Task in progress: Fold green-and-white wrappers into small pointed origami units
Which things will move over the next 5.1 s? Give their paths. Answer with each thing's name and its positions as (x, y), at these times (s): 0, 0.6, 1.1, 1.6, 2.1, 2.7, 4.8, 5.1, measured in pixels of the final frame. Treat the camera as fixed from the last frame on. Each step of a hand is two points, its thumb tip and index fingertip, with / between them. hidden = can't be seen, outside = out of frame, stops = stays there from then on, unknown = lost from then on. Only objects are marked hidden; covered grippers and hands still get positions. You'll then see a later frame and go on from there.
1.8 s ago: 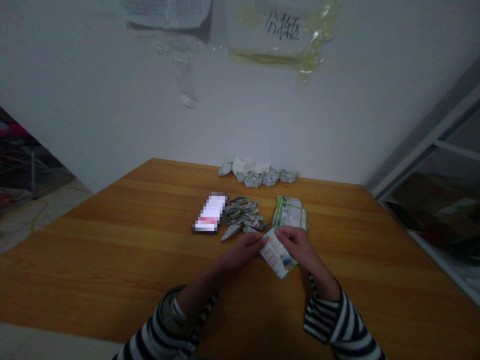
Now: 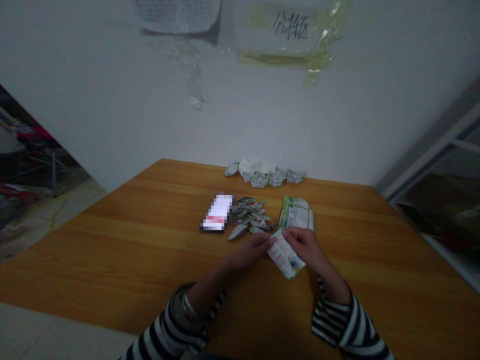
green-and-white printed wrapper: (286, 254) (286, 254) (284, 242) (283, 250) (287, 260) (284, 251) (274, 224) (271, 224)
left hand: (277, 241)/(277, 253) (278, 241)/(277, 254) (273, 233)/(274, 242) (275, 238)/(275, 249) (278, 243)/(276, 253) (273, 233)/(271, 241) (270, 227)/(273, 232) (268, 226)/(269, 233)
right hand: (283, 234)/(286, 245) (283, 233)/(287, 245) (313, 218)/(322, 201) (285, 232)/(285, 241) (281, 240)/(286, 254) (284, 232)/(284, 245) (285, 227)/(285, 243) (282, 228)/(280, 241)

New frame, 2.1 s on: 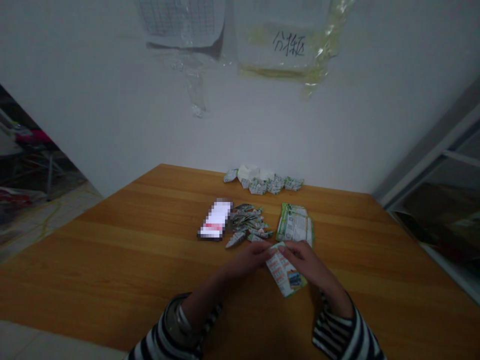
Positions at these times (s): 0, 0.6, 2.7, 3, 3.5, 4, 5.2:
green-and-white printed wrapper: (286, 270) (282, 260) (272, 232) (269, 232) (270, 226) (274, 232) (271, 231)
left hand: (276, 252)/(274, 262) (271, 241)/(269, 250) (268, 235)/(272, 240) (266, 234)/(268, 241) (265, 233)/(267, 244) (265, 234)/(264, 219) (264, 230)/(260, 237)
right hand: (279, 249)/(284, 264) (283, 241)/(283, 254) (283, 235)/(283, 252) (281, 237)/(278, 250) (287, 234)/(283, 226) (289, 239)/(282, 232) (278, 236)/(283, 249)

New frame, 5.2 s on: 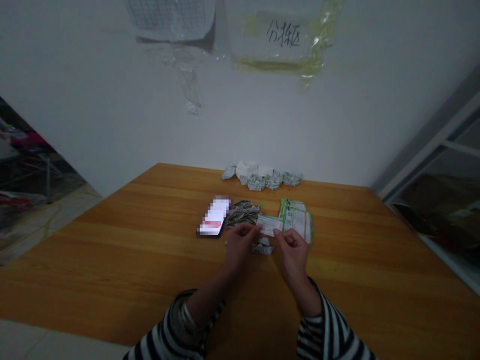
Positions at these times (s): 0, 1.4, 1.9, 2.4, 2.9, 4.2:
green-and-white printed wrapper: (269, 226) (276, 247) (278, 240) (275, 240) (274, 241) (276, 236)
left hand: (262, 226)/(259, 232) (275, 241)/(274, 243) (271, 239)/(268, 240) (271, 239)/(269, 241) (270, 238)/(259, 232) (269, 234)/(270, 244)
right hand: (277, 230)/(282, 244) (276, 236)/(273, 241) (284, 232)/(280, 239) (283, 238)/(275, 239) (282, 239)/(272, 241) (287, 229)/(283, 239)

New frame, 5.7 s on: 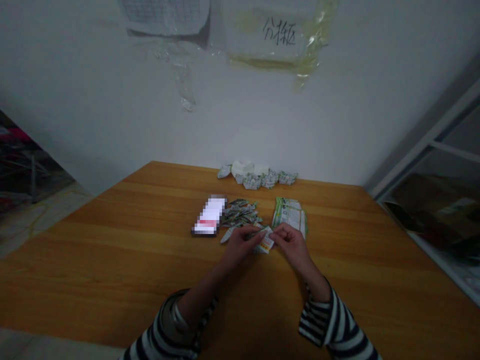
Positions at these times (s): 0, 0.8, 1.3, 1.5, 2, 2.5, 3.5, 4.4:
left hand: (266, 235)/(266, 234) (264, 234)/(260, 238) (264, 233)/(259, 224) (263, 232)/(260, 222) (258, 228)/(255, 221) (257, 231)/(258, 223) (256, 230)/(255, 223) (261, 231)/(255, 214)

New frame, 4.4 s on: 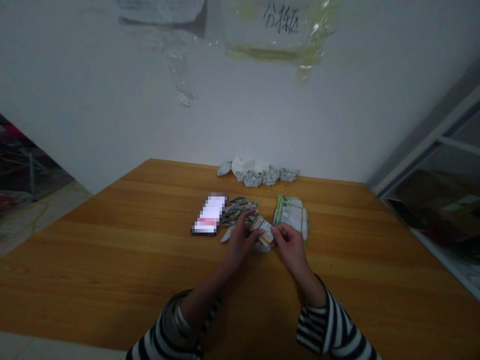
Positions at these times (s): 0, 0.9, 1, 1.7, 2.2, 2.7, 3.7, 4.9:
left hand: (262, 230)/(256, 213) (257, 226)/(254, 216) (259, 227)/(254, 218) (261, 226)/(262, 226) (261, 226)/(259, 220) (264, 230)/(264, 232) stops
right hand: (271, 229)/(272, 239) (271, 243)/(260, 230) (272, 240)/(263, 225) (270, 230)/(273, 237) (270, 229)/(274, 233) (266, 235)/(270, 224) (273, 234)/(276, 237) (272, 227)/(274, 236)

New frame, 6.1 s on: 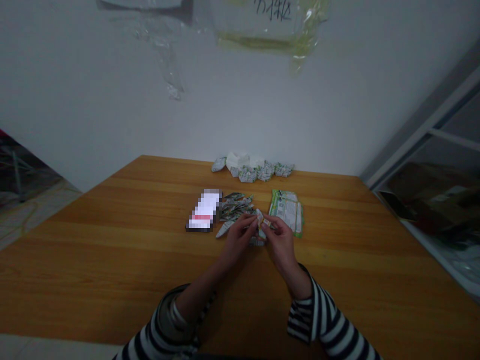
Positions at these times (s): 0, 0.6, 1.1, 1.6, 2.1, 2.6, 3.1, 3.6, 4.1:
left hand: (260, 223)/(266, 222) (258, 224)/(263, 221) (259, 223)/(267, 226) (252, 222)/(255, 221) (255, 225)/(258, 221) (262, 234)/(259, 217) (260, 228)/(260, 220) stops
right hand: (262, 225)/(262, 218) (261, 226)/(262, 217) (262, 225)/(264, 217) (254, 231)/(256, 219) (266, 225)/(264, 211) (268, 233)/(264, 217) (266, 225)/(264, 221) stops

